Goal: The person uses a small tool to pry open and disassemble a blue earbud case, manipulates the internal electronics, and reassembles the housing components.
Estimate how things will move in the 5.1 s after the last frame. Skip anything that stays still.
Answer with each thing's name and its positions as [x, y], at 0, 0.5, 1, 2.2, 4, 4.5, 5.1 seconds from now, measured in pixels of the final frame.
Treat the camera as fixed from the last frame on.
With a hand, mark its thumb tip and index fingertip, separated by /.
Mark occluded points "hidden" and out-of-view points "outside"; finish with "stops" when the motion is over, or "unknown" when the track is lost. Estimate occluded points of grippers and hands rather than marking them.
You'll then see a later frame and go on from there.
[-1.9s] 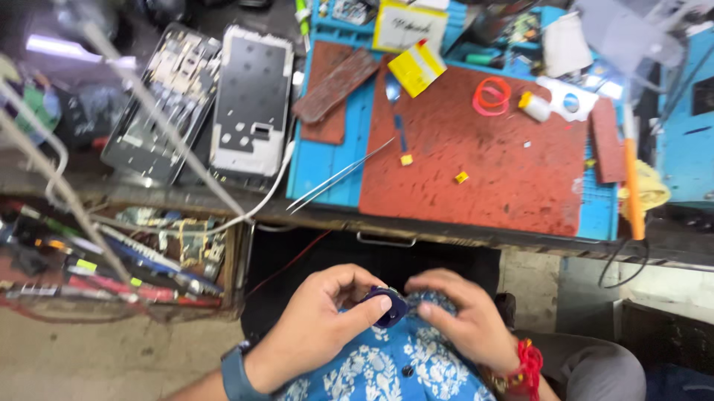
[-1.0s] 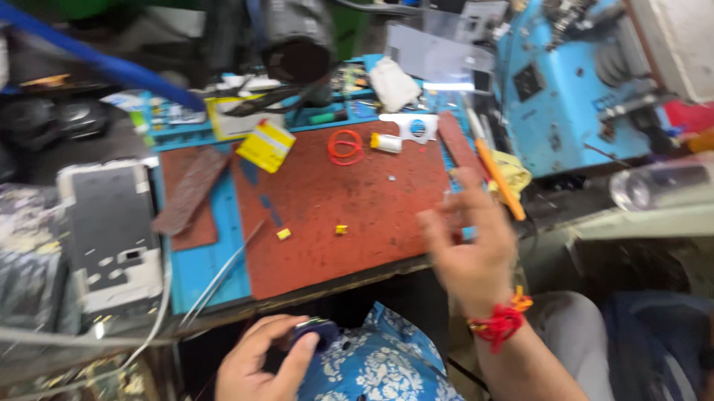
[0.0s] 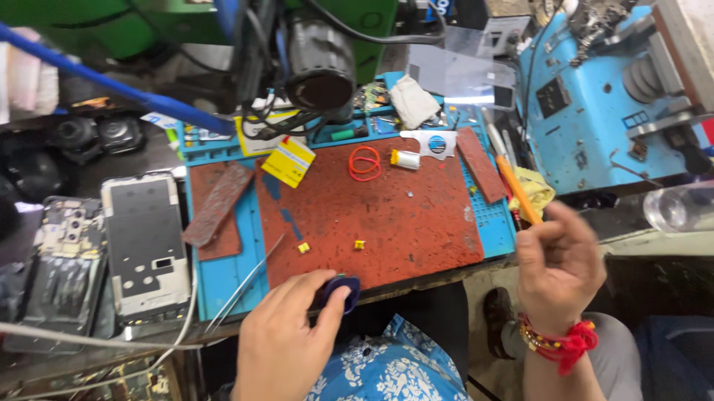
blue earbud case inner tray with electronics: [338, 293] [337, 289] [326, 280] stops
left hand: [343, 293]/[328, 275] [338, 286]/[322, 261] [330, 311]/[301, 274] [291, 327]/[276, 315] [296, 311]/[284, 320] [308, 309]/[291, 325] [363, 336]/[347, 306]
right hand: [524, 230]/[560, 210] [506, 233]/[575, 207] [490, 269]/[618, 231] [443, 332]/[463, 299] [674, 219]/[674, 198] unknown

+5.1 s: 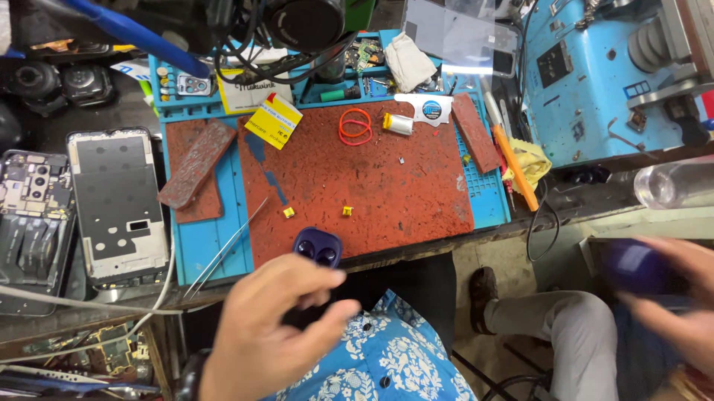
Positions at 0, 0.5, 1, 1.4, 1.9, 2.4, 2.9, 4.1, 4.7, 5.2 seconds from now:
blue earbud case inner tray with electronics: [318, 248] hidden hidden hidden hidden [316, 257] [330, 263] [322, 294] [334, 279] [338, 262]
glossy blue earbud case lid: [636, 265] [403, 235] [406, 232] [430, 201] [438, 185] [426, 186] [426, 186] [422, 187] [447, 174] [456, 171]
left hand: [351, 307]/[335, 276] [406, 263]/[394, 171] [401, 262]/[401, 168] [391, 256]/[400, 164] [359, 293]/[344, 214] [329, 287]/[286, 244] [324, 297]/[301, 266] [331, 307]/[285, 263] [332, 291]/[304, 245] [336, 269]/[325, 240]
right hand: [612, 297]/[619, 234] [421, 254]/[408, 197] [421, 259]/[411, 201] [443, 228]/[442, 175] [445, 213]/[455, 166] [426, 275]/[435, 252] [331, 293]/[346, 248] [440, 206]/[449, 171] [458, 195]/[462, 160] [503, 168]/[467, 165]

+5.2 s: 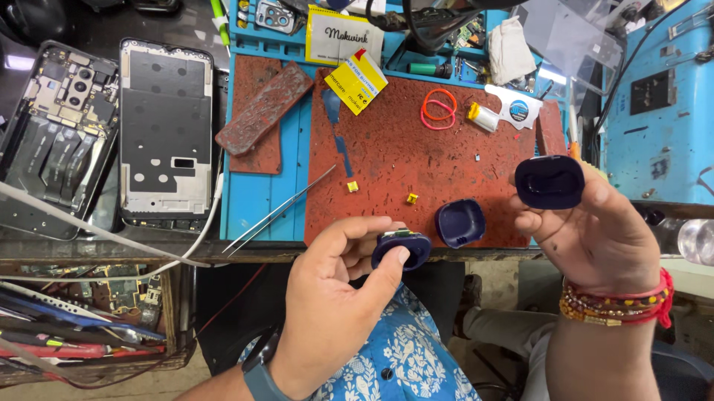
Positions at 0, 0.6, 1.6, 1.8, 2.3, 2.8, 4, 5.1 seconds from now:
blue earbud case inner tray with electronics: [402, 250] [398, 228] [418, 224] [423, 223] [428, 212] [435, 225] [445, 248] [458, 283]
glossy blue earbud case lid: [549, 183] [519, 214] [490, 216] [489, 217] [470, 212] [459, 225] [464, 250] [473, 288]
left hand: [402, 258]/[392, 223] [419, 229]/[445, 189] [445, 225]/[488, 179] [441, 219]/[471, 137] [424, 226]/[425, 183] [427, 249]/[428, 201] [443, 288]/[446, 210] [456, 330]/[455, 260]
right hand: [596, 191]/[547, 176] [576, 205]/[508, 201] [538, 198]/[478, 200] [540, 201]/[480, 198] [486, 227]/[476, 186] [458, 256]/[478, 199] [466, 292]/[486, 240] [474, 316]/[499, 285]

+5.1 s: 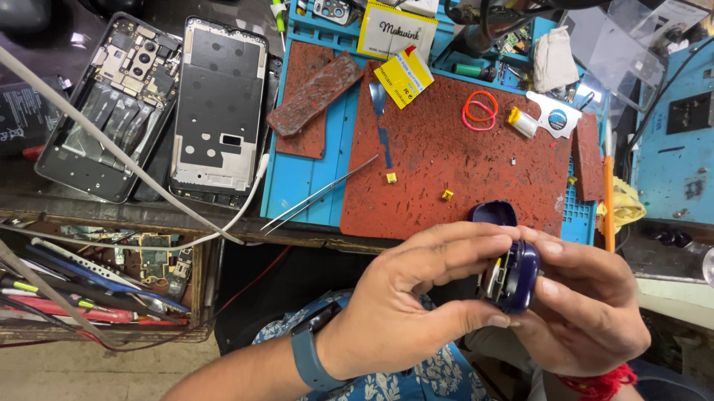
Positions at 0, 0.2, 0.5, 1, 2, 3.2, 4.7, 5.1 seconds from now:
blue earbud case inner tray with electronics: [498, 275] [498, 276] [493, 262] [525, 285] [529, 298] hidden hidden hidden
glossy blue earbud case lid: [521, 277] [520, 278] [512, 264] [540, 278] [543, 290] [505, 227] [521, 315] [522, 317]
hollow blue earbud case bottom shell: [493, 219] [493, 219] [493, 219] [493, 219] [493, 219] [490, 227] [495, 310] [495, 314]
left hand: [494, 320]/[501, 251] [497, 323]/[501, 249] [496, 305]/[495, 232] [507, 307]/[512, 245] [490, 301]/[490, 238] [490, 255]/[493, 156] [487, 354]/[488, 300] [489, 358]/[493, 297]
right hand: [508, 312]/[538, 282] [502, 311]/[539, 279] [485, 288]/[533, 257] [543, 315]/[565, 260] [538, 307]/[567, 279] [516, 248]/[515, 230] [518, 358]/[539, 327] [523, 360]/[543, 324]

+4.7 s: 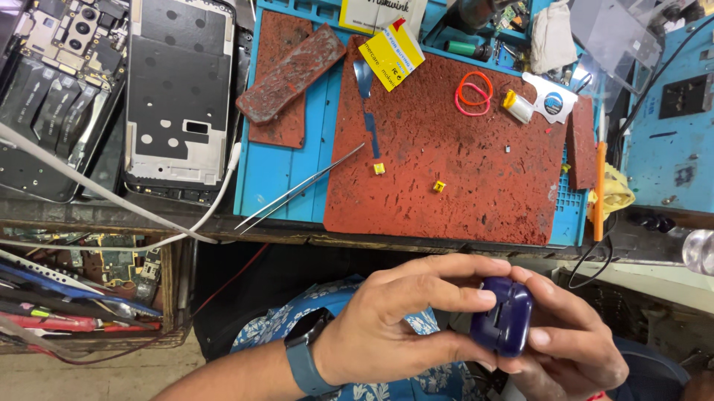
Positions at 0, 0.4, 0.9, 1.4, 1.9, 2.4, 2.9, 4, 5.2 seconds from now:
glossy blue earbud case lid: [517, 319] [518, 321] [511, 325] [511, 312] [483, 298] [486, 315] [507, 315] [508, 304] [483, 329]
hollow blue earbud case bottom shell: [490, 314] [490, 319] [487, 323] [491, 318] [474, 312] [477, 334] [504, 338] [493, 313] [475, 346]
left hand: [481, 362]/[485, 309] [484, 367]/[491, 307] [480, 370]/[484, 300] [478, 349]/[480, 305] [456, 329]/[462, 269] [454, 343]/[461, 294] [503, 371]/[497, 299] [493, 378]/[503, 277] [467, 379]/[480, 316]
right hand: [510, 360]/[533, 327] [516, 362]/[539, 328] [519, 365]/[536, 329] [527, 349]/[534, 299] [464, 336]/[522, 270] [464, 352]/[525, 297] [513, 346]/[525, 288] [549, 303]/[490, 255] [473, 367]/[499, 291]

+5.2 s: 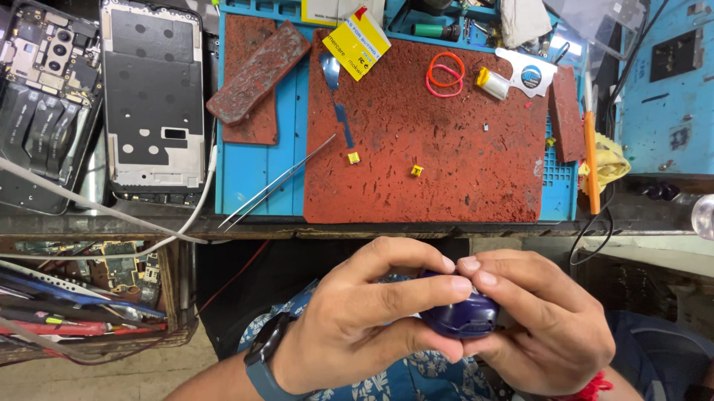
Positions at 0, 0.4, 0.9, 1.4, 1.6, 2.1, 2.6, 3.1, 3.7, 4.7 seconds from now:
glossy blue earbud case lid: [463, 306] [450, 259] [448, 257] [449, 257] [450, 256] [445, 258] [440, 254] [442, 262] [460, 281] [489, 278]
hollow blue earbud case bottom shell: [456, 324] [433, 267] [428, 265] [426, 261] [422, 263] [424, 263] [420, 259] [425, 270] [451, 294] [466, 283]
left hand: [450, 356]/[456, 293] [435, 300]/[424, 222] [433, 299]/[435, 229] [431, 296]/[433, 221] [430, 291]/[433, 219] [431, 289]/[437, 222] [428, 284]/[433, 219] [434, 293]/[443, 247] [438, 310]/[448, 257] [486, 344]/[466, 243]
right hand: [457, 345]/[478, 268] [454, 310]/[469, 247] [463, 294]/[463, 249] [457, 291]/[458, 243] [461, 285]/[458, 238] [450, 292]/[452, 242] [433, 295]/[449, 237] [432, 285]/[449, 242] [433, 304]/[472, 245] [512, 290]/[455, 240]

